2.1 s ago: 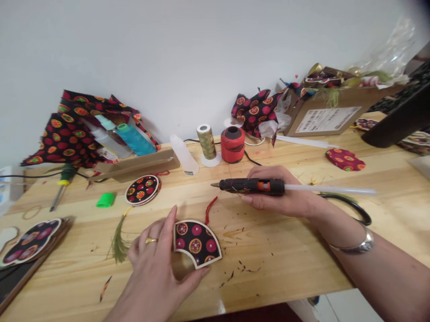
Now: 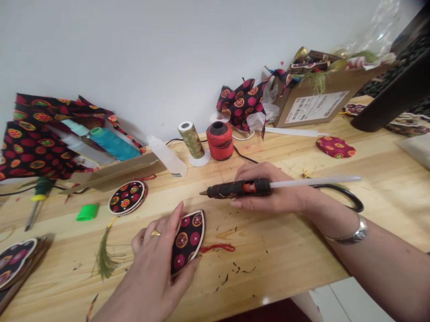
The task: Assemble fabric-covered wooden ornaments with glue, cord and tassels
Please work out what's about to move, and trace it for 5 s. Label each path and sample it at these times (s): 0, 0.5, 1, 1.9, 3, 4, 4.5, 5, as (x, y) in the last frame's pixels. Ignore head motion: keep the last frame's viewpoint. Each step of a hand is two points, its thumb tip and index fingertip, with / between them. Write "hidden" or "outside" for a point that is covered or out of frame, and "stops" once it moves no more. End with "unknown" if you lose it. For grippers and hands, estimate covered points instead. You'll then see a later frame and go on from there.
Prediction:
black hot glue gun: (241, 189) (236, 200) (232, 199) (231, 195) (232, 187) (231, 189) stops
left hand: (190, 250)/(183, 206) (191, 254)/(179, 210) (186, 251)/(168, 215) (189, 251)/(173, 218) (171, 267)/(172, 238) stops
right hand: (233, 205)/(242, 200) (232, 218)/(242, 210) (227, 216)/(239, 212) (223, 212)/(237, 209) (223, 197)/(235, 200) (220, 199)/(234, 203) (221, 204)/(222, 201) (219, 204)/(223, 202)

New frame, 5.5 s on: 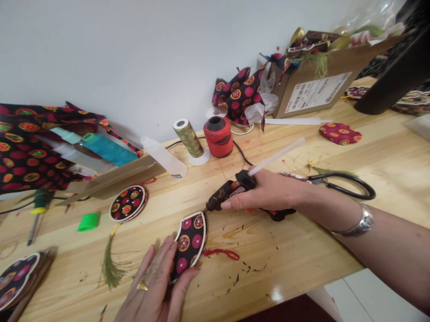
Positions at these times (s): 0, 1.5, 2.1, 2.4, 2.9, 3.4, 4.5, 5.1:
black hot glue gun: (233, 189) (258, 152) (248, 172) (249, 171) stops
fan-shaped fabric-covered wooden ornament with red cord: (188, 244) (193, 240) (195, 239) (197, 237) (197, 235) (196, 236) (187, 242) (194, 239)
left hand: (178, 272)/(175, 243) (193, 251)/(190, 218) (200, 244)/(197, 216) (200, 243)/(199, 216) (200, 242)/(200, 217) (199, 242)/(199, 218) (190, 249)/(186, 217) (191, 248)/(197, 220)
right hand: (224, 207)/(221, 202) (246, 160)/(252, 182) (236, 191)/(242, 196) (235, 190)/(242, 195) (236, 190)/(238, 192) (237, 188)/(242, 192) (238, 186)/(241, 191) (239, 187)/(244, 193)

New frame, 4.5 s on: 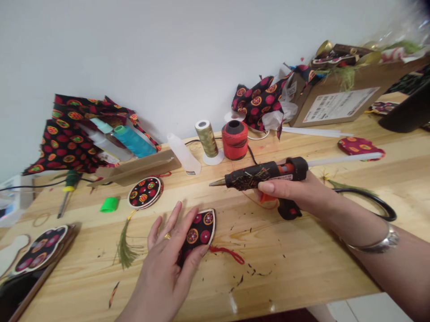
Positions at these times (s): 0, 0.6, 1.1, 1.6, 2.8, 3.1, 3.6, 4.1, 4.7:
left hand: (199, 242)/(199, 211) (200, 242)/(208, 216) (200, 239)/(214, 218) (201, 239)/(215, 220) (200, 238)/(214, 219) (200, 239)/(214, 219) (199, 238)/(213, 220) (182, 239)/(196, 213) (210, 254)/(216, 218)

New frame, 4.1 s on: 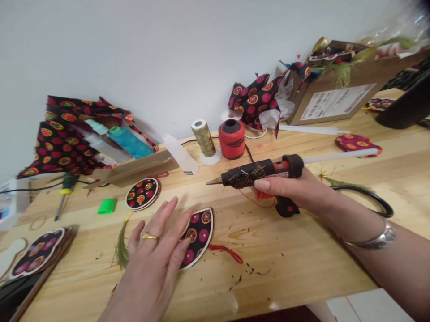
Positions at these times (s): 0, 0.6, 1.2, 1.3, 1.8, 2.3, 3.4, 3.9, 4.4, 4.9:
black hot glue gun: (263, 170) (264, 170) (262, 170) (261, 173) (247, 190) (246, 200) (240, 189) (241, 185) stops
fan-shaped fabric-covered wooden ornament with red cord: (197, 237) (200, 236) (201, 235) (202, 237) (203, 238) (203, 239) (202, 239) (190, 245) (192, 244) (194, 242)
left hand: (180, 240)/(193, 214) (208, 254)/(214, 218) (208, 251)/(212, 217) (209, 252)/(212, 216) (209, 249)/(211, 217) (212, 250)/(211, 218) (212, 251)/(211, 218) (183, 256)/(171, 218) (180, 270)/(158, 238) (183, 267)/(165, 236)
right hand: (252, 185)/(250, 190) (252, 187)/(250, 190) (251, 185)/(256, 193) (249, 188)/(252, 193) (240, 212)/(242, 199) (252, 191)/(246, 190) (253, 197)/(238, 186) (245, 242)/(211, 220) (245, 238)/(206, 217) (243, 233)/(208, 217)

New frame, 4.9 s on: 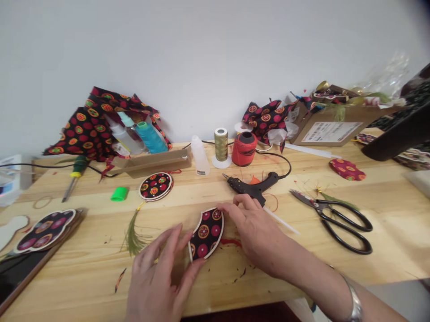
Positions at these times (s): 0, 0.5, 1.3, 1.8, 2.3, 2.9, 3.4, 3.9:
left hand: (194, 255)/(182, 224) (193, 255)/(183, 225) (192, 254)/(190, 228) (193, 255)/(191, 227) (195, 257)/(192, 228) (207, 239)/(200, 204) stops
right hand: (249, 231)/(219, 213) (249, 230)/(219, 210) (249, 230)/(217, 211) (250, 230)/(218, 204) (249, 230)/(217, 211) stops

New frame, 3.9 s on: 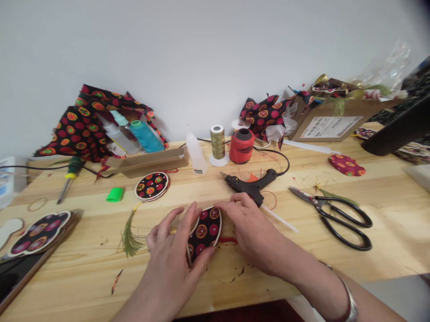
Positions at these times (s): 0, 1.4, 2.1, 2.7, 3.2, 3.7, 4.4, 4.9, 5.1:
black hot glue gun: (249, 186) (249, 186) (249, 186) (249, 186) (249, 186) (249, 186) (249, 185) (261, 175) (270, 175)
left hand: (204, 239)/(198, 204) (206, 239)/(212, 212) (208, 239)/(211, 211) (210, 239)/(210, 211) (208, 238)/(212, 207) (180, 216)/(185, 193) (179, 225)/(180, 202) (173, 214)/(176, 192) (196, 199)/(201, 191)
right hand: (243, 227)/(213, 213) (259, 224)/(227, 203) (248, 248)/(252, 259) (255, 248)/(259, 260) (257, 246)/(261, 263) (260, 249)/(259, 263) (254, 203)/(259, 198) (276, 188)/(275, 187) (283, 186)/(284, 186)

